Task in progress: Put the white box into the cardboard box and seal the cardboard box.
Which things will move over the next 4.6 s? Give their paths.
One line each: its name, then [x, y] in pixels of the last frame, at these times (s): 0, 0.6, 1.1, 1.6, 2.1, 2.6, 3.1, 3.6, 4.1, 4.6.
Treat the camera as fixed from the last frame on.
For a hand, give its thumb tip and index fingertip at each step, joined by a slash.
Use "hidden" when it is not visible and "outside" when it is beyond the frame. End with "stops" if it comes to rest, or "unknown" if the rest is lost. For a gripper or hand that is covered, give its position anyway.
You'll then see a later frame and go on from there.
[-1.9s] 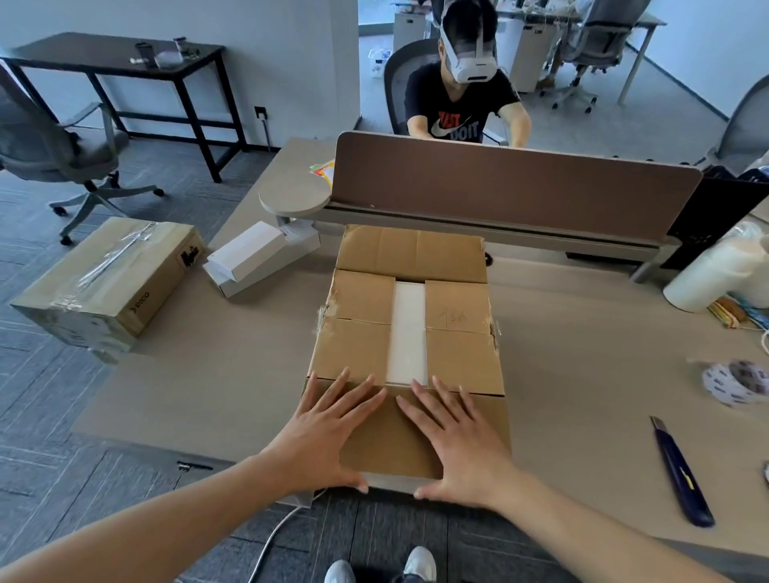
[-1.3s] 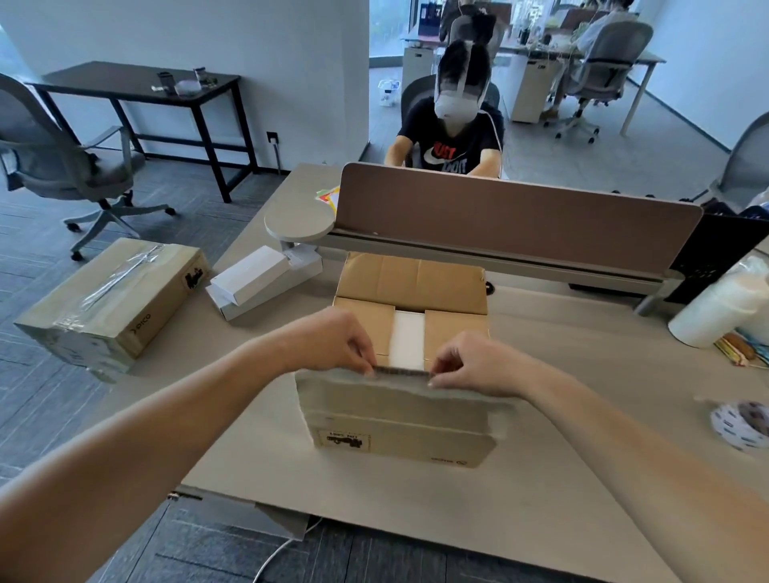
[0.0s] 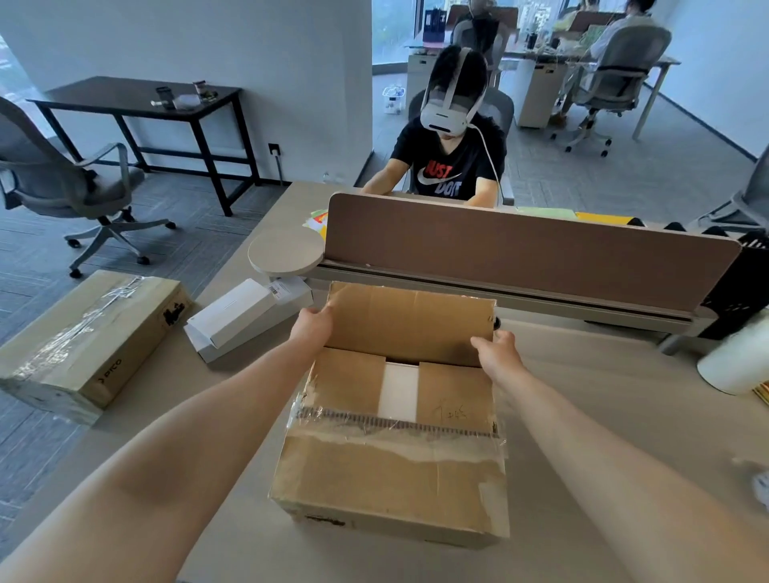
roll of clear packing tape: [762, 488] [762, 488] [762, 488] [762, 488] [762, 488] outside outside [768, 495] [700, 444] [530, 357]
left hand: [329, 299]/[319, 313] [357, 352]/[354, 350] [374, 422]/[374, 382] [333, 417]/[324, 378] [470, 402]/[463, 382] [748, 447]/[741, 438] outside/[750, 457] outside [687, 412]/[690, 430] [480, 344]/[482, 341]
right hand: [475, 336]/[494, 332] [458, 373]/[450, 375] [429, 432]/[425, 396] [439, 456]/[449, 413] [539, 455]/[527, 447] outside outside outside outside [597, 350]/[597, 357]

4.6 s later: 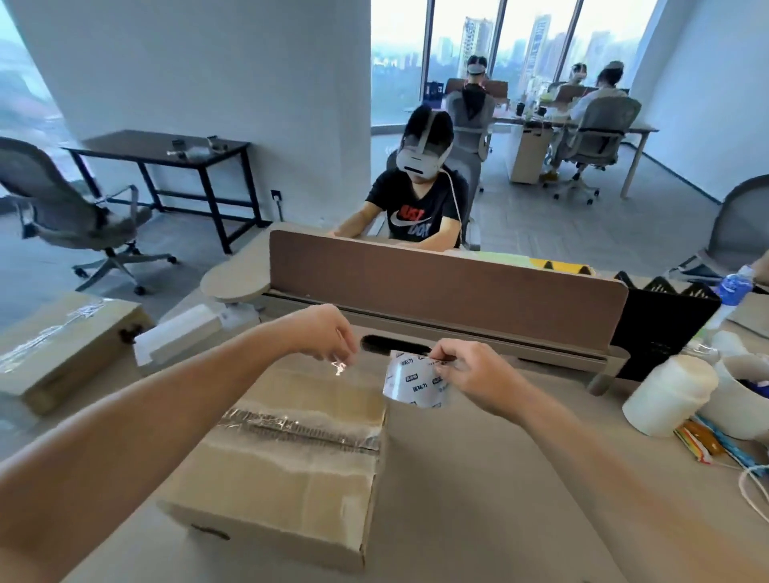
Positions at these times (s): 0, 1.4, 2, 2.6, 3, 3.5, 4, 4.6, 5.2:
brown cardboard box: [286, 457] [286, 457] [286, 457] [310, 482] [308, 482] [302, 476] [289, 467] [293, 469] [297, 469]
roll of clear packing tape: [417, 380] [271, 423] [266, 431] [270, 434] [250, 429] [251, 426] [257, 414] [275, 421] [287, 426]
left hand: [352, 360]/[353, 358] [176, 404]/[174, 406] [160, 396]/[166, 407] [215, 438]/[220, 435] [223, 436]/[231, 431] [200, 408]/[236, 434] [217, 450]/[216, 384] [228, 467]/[215, 389] [230, 465]/[218, 390]
right hand: [440, 367]/[437, 373] [219, 428]/[242, 383] [218, 415]/[238, 397] [216, 412]/[233, 388] [210, 414]/[224, 376] [214, 414]/[234, 373] [231, 427]/[252, 391] [258, 428]/[266, 387] [257, 437]/[276, 387]

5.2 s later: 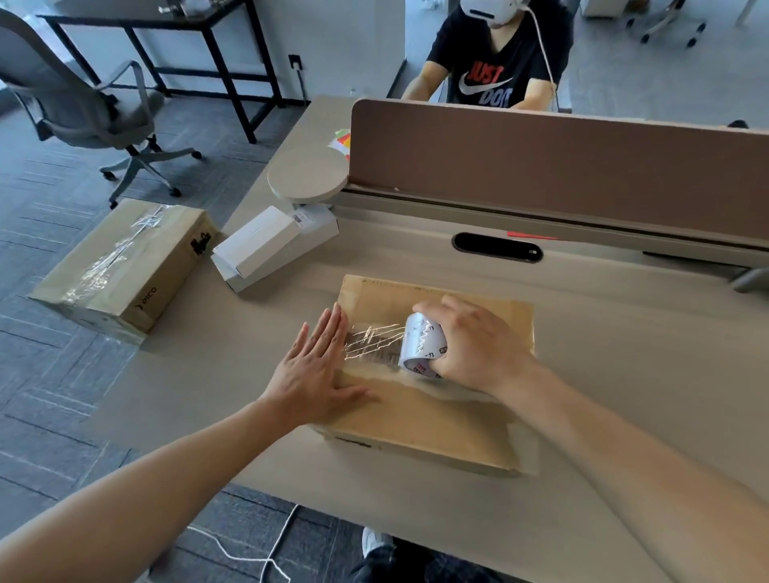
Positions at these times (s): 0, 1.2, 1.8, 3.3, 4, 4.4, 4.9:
brown cardboard box: [427, 382] [429, 386] [426, 385] [433, 374] [438, 373] [438, 376] [448, 384]
roll of clear packing tape: [423, 345] [410, 346] [428, 345] [518, 361] [580, 391] [569, 402] [576, 407]
left hand: [376, 388]/[341, 309] [386, 377]/[362, 315] [423, 398]/[390, 322] [482, 403]/[436, 324] [480, 402]/[439, 327] [478, 399]/[464, 337] [537, 404]/[505, 345]
right hand: [410, 364]/[415, 306] [400, 353]/[398, 303] [417, 367]/[431, 321] [520, 378]/[527, 336] [581, 418]/[592, 371] [565, 443]/[590, 395] [574, 434]/[581, 386]

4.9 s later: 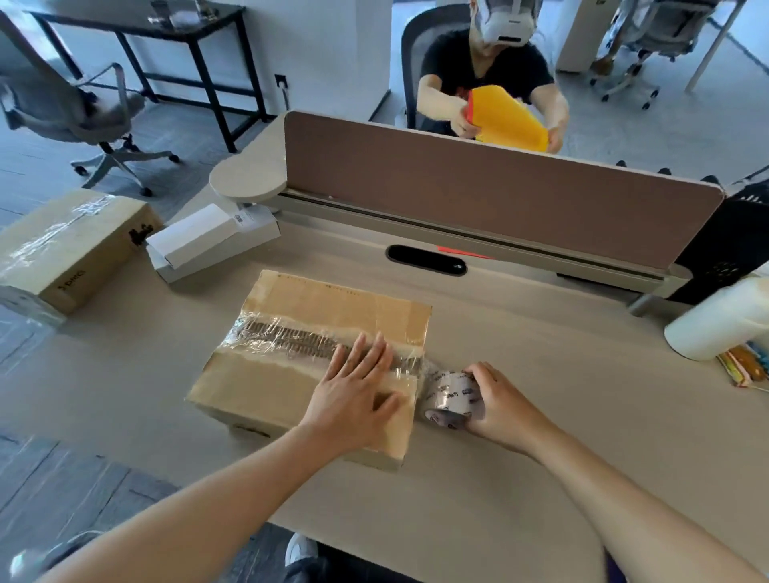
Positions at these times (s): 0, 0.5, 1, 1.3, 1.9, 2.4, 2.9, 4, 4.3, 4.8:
brown cardboard box: [318, 364] [344, 351] [339, 351] [340, 351] [347, 356] stops
roll of clear packing tape: [449, 398] [448, 413] [466, 432] [471, 434] [477, 441] [477, 434] [480, 436] [479, 439] [501, 446] [522, 459]
blue utility knife: [613, 569] [613, 569] [613, 569] [613, 569] [613, 569] [623, 568] [611, 558] [490, 354] [506, 365] [561, 508]
left hand: [405, 390]/[390, 337] [398, 402]/[418, 350] [394, 406]/[423, 358] [416, 425]/[438, 381] [464, 429]/[456, 414] [458, 426]/[452, 420] [462, 426]/[456, 418] [455, 419]/[456, 421] [482, 420]/[482, 416] [515, 434]/[518, 422]
right hand: [440, 420]/[460, 380] [458, 447]/[464, 408] [466, 455]/[459, 407] [472, 458]/[470, 412] [479, 469]/[477, 420] [591, 522]/[614, 496] [598, 542]/[619, 521] [498, 359]/[485, 370] [523, 367]/[516, 369] [555, 491]/[561, 481]

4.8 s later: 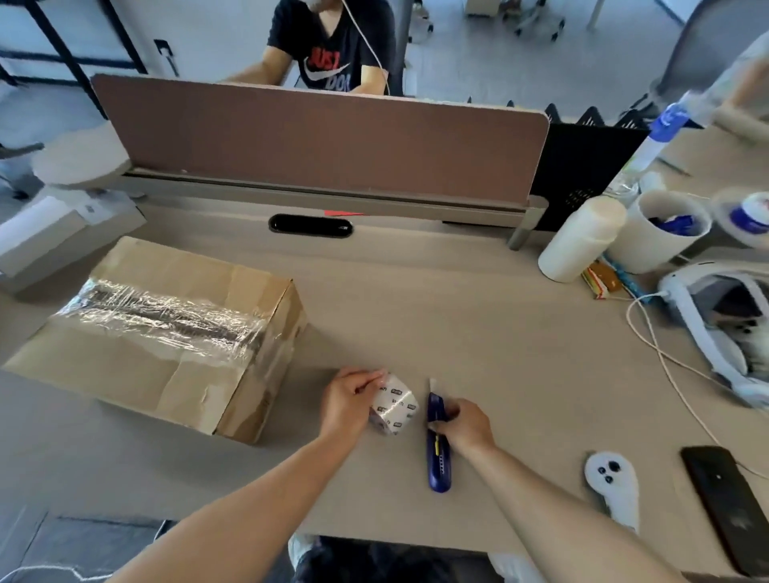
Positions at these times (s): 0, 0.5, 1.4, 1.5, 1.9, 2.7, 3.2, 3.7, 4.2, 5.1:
brown cardboard box: [166, 337] [166, 337] [166, 337] [166, 337] [166, 337] [166, 337] [166, 337] [130, 341] [147, 347] [155, 344]
roll of clear packing tape: [392, 404] [411, 397] [526, 344] [531, 344] [533, 350] stops
left hand: [382, 382]/[385, 371] [395, 368]/[399, 356] [496, 315]/[498, 302] [501, 325]/[498, 306] [492, 342]/[490, 336] [425, 308]/[430, 300] [254, 304]/[252, 270] [236, 392]/[258, 310] [276, 381]/[270, 304] [273, 380]/[270, 302]
right hand: [430, 426]/[436, 416] [434, 432]/[449, 398] [521, 350]/[530, 328] [529, 349]/[536, 327] [536, 360]/[526, 344] [468, 317]/[479, 297] [302, 313]/[312, 314] [311, 354]/[304, 355] [327, 349]/[318, 352] [306, 323]/[291, 311]

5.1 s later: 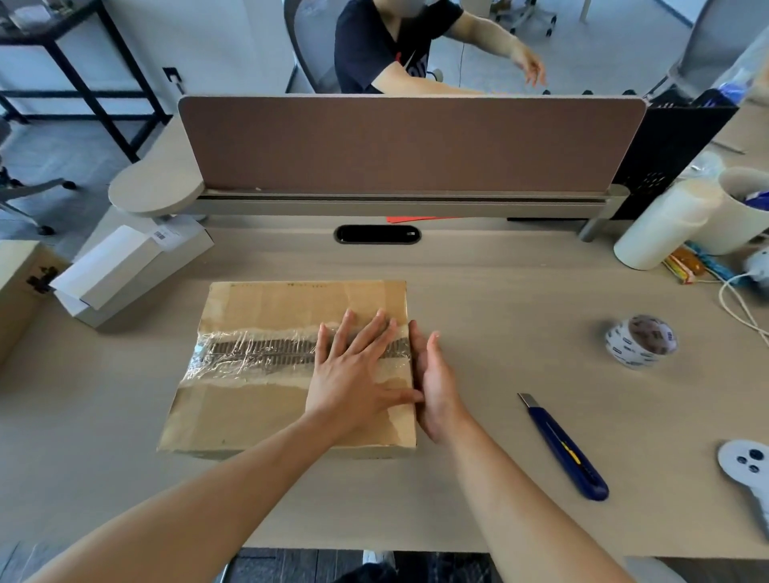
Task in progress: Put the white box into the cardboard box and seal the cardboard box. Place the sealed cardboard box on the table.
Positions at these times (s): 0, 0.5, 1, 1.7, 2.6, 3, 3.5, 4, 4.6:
brown cardboard box: [298, 367] [301, 369] [308, 368] [321, 368] [140, 412] outside outside outside outside
left hand: [424, 393]/[393, 313] [371, 352]/[362, 304] [301, 384]/[318, 337] [224, 350]/[207, 329] outside outside outside outside outside
right hand: [431, 332]/[405, 322] [424, 328]/[379, 344] [320, 379]/[319, 333] [384, 346]/[417, 324] [187, 328]/[207, 333] outside outside outside outside

